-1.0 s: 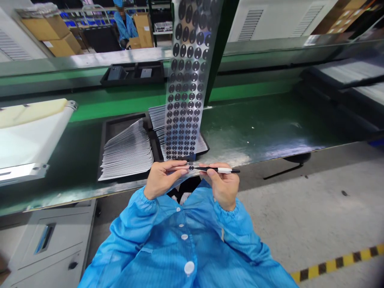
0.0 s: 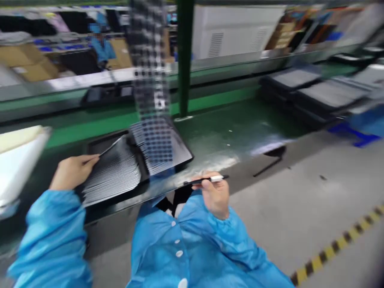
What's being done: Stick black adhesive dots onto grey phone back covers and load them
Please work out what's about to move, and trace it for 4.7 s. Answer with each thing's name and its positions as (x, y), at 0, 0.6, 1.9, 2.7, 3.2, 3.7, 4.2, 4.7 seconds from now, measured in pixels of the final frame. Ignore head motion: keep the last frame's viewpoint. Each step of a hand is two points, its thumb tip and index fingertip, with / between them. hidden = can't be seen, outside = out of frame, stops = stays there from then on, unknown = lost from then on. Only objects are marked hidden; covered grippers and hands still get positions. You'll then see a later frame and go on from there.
black tweezers with white grip: (208, 180) (192, 181) (186, 183) stops
grey phone back cover: (112, 146) (141, 203) (147, 198) stops
black adhesive dot: (185, 184) hidden (167, 190) stops
left hand: (96, 156)/(94, 156) (120, 199)/(125, 202) (138, 194)/(139, 193) stops
right hand: (203, 180)/(203, 177) (188, 181)/(189, 179) (178, 183)/(180, 183) stops

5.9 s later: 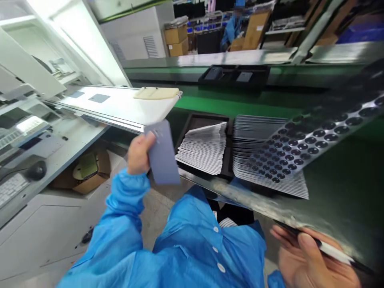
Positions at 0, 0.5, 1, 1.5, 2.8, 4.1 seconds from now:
black tweezers with white grip: (324, 247) (321, 245) (318, 242) (301, 223) (339, 254) (350, 258)
clear strip of black adhesive dots: (318, 132) (318, 132) (318, 132) (318, 132) outside (321, 130)
grey phone back cover: (163, 154) (127, 101) (128, 101) (144, 103) stops
left hand: (154, 133)/(157, 141) (124, 104)/(125, 99) (129, 94)/(126, 98) (192, 185)/(198, 179) (287, 219)/(285, 204) unknown

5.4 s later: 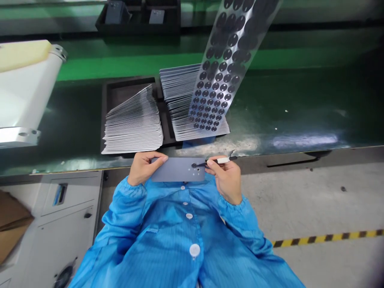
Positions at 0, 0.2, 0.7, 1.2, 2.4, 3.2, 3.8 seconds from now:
black tweezers with white grip: (217, 162) (216, 162) (217, 162) (217, 162) (216, 164) (224, 168) (234, 169)
grey phone back cover: (178, 170) (178, 170) (178, 170) (178, 170) (177, 169) (185, 172) (186, 188)
left hand: (166, 157)/(168, 158) (166, 158)/(168, 158) (167, 157)/(168, 158) (167, 157)/(167, 158) (166, 157)/(168, 158) (169, 161)/(170, 163) (183, 187)/(185, 171)
right hand: (208, 161)/(209, 160) (207, 161)/(209, 160) (208, 160)/(209, 160) (207, 160)/(208, 160) (205, 162)/(207, 161) (213, 165)/(215, 161) (223, 168)/(225, 164)

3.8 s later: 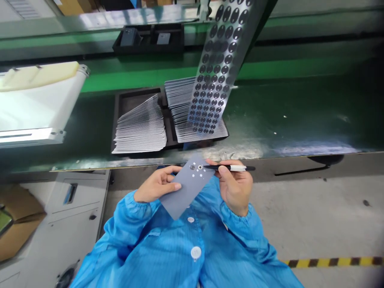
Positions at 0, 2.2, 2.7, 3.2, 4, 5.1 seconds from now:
black tweezers with white grip: (230, 167) hidden hidden (239, 158) (244, 164) (239, 159)
clear strip of black adhesive dots: (220, 64) (220, 64) (220, 64) (220, 64) (252, 46) (231, 52)
grey phone back cover: (187, 186) hidden hidden outside stops

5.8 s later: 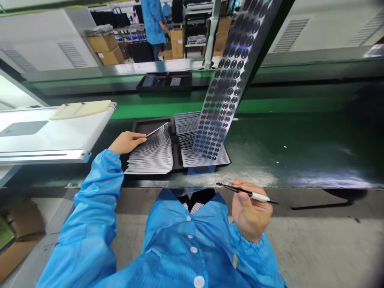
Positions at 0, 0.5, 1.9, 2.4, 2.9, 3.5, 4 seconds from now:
black tweezers with white grip: (249, 194) (232, 190) (219, 188) stops
grey phone back cover: (155, 130) (177, 191) (184, 193) stops
black adhesive dot: (219, 184) hidden (199, 191) stops
left hand: (146, 137)/(146, 136) (152, 177)/(152, 184) (171, 180)/(174, 181) stops
right hand: (239, 190)/(243, 188) (229, 190)/(228, 187) (210, 187)/(213, 186) stops

